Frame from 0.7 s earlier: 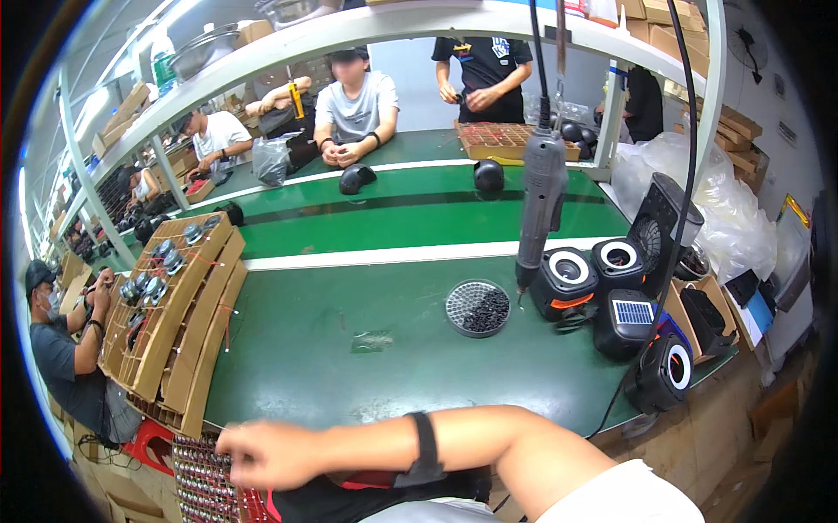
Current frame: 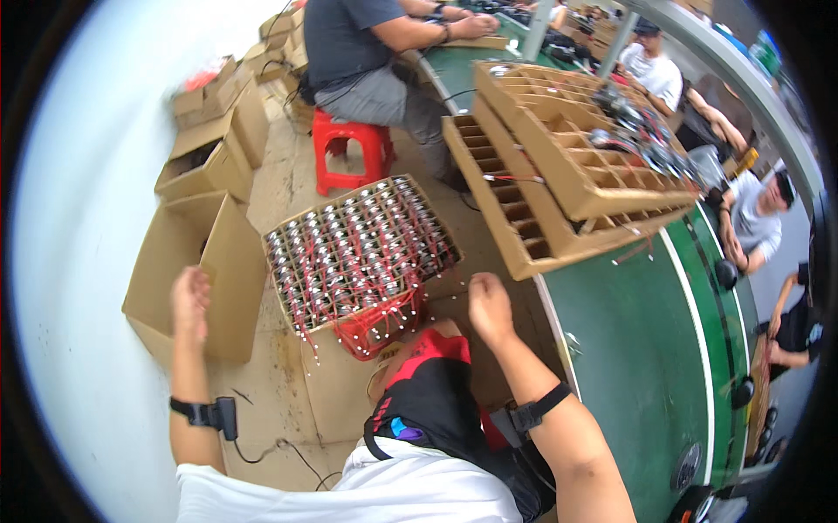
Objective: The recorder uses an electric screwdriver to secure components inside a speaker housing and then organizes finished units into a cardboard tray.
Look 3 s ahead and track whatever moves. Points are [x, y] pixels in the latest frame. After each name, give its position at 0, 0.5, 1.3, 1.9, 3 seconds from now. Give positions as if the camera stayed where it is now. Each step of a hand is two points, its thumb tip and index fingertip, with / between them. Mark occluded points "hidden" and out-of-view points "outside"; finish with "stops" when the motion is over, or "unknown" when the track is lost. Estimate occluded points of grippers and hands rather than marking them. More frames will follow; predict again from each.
cardboard tray of wired speakers: [361, 251] [371, 264] [366, 264] [368, 259] [370, 267]
left hand: [188, 268]/[199, 269] [276, 285]/[307, 282] [260, 286]/[280, 276] [259, 248]/[273, 249] [344, 213]/[349, 226]
right hand: [476, 280]/[473, 279] [480, 224]/[486, 230] [467, 227]/[432, 243] [452, 272]/[435, 265] [415, 311]/[398, 310]

